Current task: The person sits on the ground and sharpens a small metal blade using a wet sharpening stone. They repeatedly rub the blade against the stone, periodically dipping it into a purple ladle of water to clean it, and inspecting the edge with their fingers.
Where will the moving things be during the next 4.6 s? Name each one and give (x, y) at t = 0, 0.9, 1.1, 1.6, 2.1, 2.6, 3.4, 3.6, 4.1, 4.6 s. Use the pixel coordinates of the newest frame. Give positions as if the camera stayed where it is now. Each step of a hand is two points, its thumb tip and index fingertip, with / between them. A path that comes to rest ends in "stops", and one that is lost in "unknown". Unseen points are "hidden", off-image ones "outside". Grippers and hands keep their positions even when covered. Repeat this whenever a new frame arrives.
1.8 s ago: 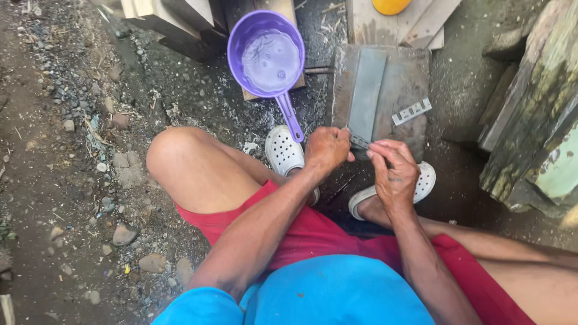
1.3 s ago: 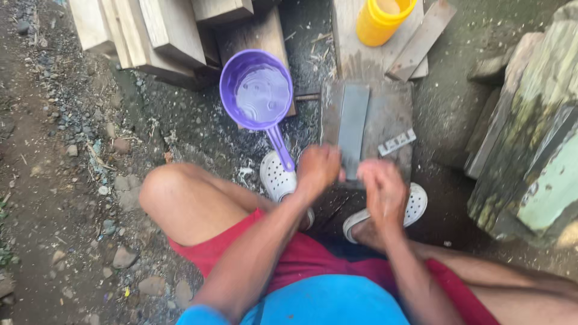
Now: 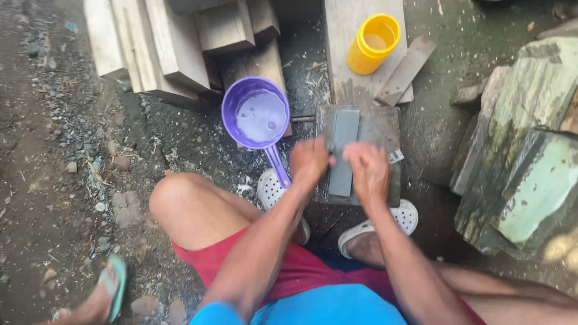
small slotted metal blade: (338, 153) (344, 156) (337, 172) (341, 159) (346, 141) (350, 126) (343, 163) (348, 151) (346, 165) (339, 178)
left hand: (332, 152)/(323, 148) (333, 153)/(330, 161) (329, 168)/(325, 170) (333, 159)/(326, 162) (335, 131)/(334, 145) (339, 131)/(337, 142) (334, 148)/(334, 162) (339, 142)/(339, 156) (333, 160)/(334, 174) (325, 170)/(330, 184)
right hand: (355, 156)/(350, 154) (360, 155)/(356, 157) (353, 170)/(351, 167) (357, 162)/(354, 161) (361, 146)/(357, 148) (361, 134)/(360, 131) (360, 166)/(356, 165) (366, 153)/(362, 154) (362, 167)/(359, 166) (355, 179)/(352, 176)

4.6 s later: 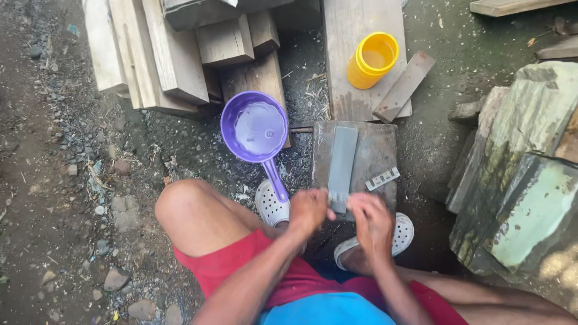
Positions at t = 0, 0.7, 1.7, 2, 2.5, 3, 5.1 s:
small slotted metal blade: (338, 201) (344, 142) (368, 191) (347, 161) (334, 148) hidden hidden
left hand: (324, 192)/(329, 206) (330, 136)/(333, 152) (367, 229)/(365, 184) (339, 200)/(341, 177) (312, 188)/(312, 154) (271, 109)/(271, 110) unknown
right hand: (353, 203)/(350, 201) (358, 153)/(355, 152) (397, 197)/(395, 218) (384, 180)/(374, 189) (363, 148)/(350, 158) (362, 164)/(348, 166) unknown

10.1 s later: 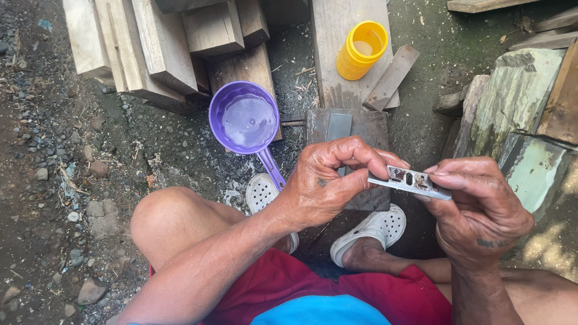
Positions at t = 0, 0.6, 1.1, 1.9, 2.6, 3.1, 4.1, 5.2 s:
small slotted metal blade: (409, 181) (405, 179) (406, 158) (447, 176) (335, 190) (343, 144) (334, 180) (333, 142)
left hand: (377, 175)/(382, 179) (375, 169)/(378, 166) (378, 151)/(389, 140) (419, 156)/(443, 141) (321, 179)/(326, 194) (327, 159)/(321, 161) (319, 159)/(322, 173) (324, 142)/(322, 154)
right hand: (428, 197)/(442, 178) (418, 189)/(432, 182) (431, 188)/(432, 174) (453, 216)/(473, 201) (347, 203)/(349, 195) (355, 155)/(352, 154) (348, 174)/(345, 173) (349, 149)/(346, 148)

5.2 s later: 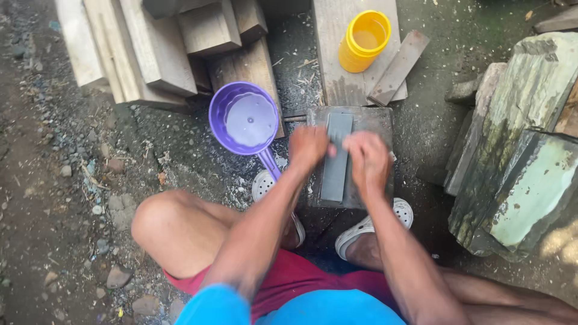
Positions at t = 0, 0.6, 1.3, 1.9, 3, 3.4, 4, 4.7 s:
small slotted metal blade: (337, 143) (331, 157) (337, 145) (332, 158) (336, 155) (330, 174) (335, 119) (334, 189)
left hand: (329, 142)/(327, 153) (323, 149)/(322, 158) (331, 154)/(325, 156) (325, 154)/(321, 158) (328, 161)/(323, 166) (318, 165)/(318, 174) (325, 137)/(323, 144) (322, 173)/(321, 183)
right hand: (353, 152)/(350, 151) (349, 156)/(345, 157) (353, 152)/(351, 151) (350, 158)/(347, 159) (350, 158)/(348, 156) (346, 169)/(344, 167) (348, 139)/(346, 138) (347, 175)/(345, 172)

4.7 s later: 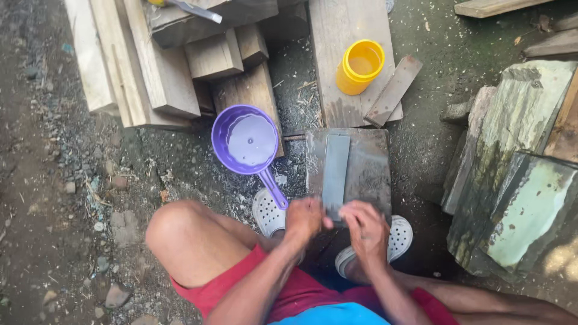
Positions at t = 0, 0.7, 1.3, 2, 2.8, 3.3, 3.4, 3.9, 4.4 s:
small slotted metal blade: (333, 213) (338, 172) (348, 151) (427, 140) (527, 127) (553, 119) (553, 119) (553, 119) hidden
small slotted metal blade: hidden hidden hidden hidden hidden hidden hidden (405, 146) (384, 163)
left hand: (322, 196)/(321, 205) (327, 159)/(328, 178) (341, 125)/(346, 142) (200, 60)/(222, 69) (255, 73)/(265, 86) (299, 68)/(305, 76) (294, 73)/(299, 82) (274, 79)/(280, 84) (315, 81)/(328, 85)
right hand: (346, 199)/(344, 196) (352, 172)/(350, 169) (355, 153)/(361, 140) (244, 155)/(248, 150) (559, 111)/(570, 115) (433, 130)/(429, 132) (412, 144)/(411, 145) (412, 136)/(414, 139) (286, 148)/(288, 147)

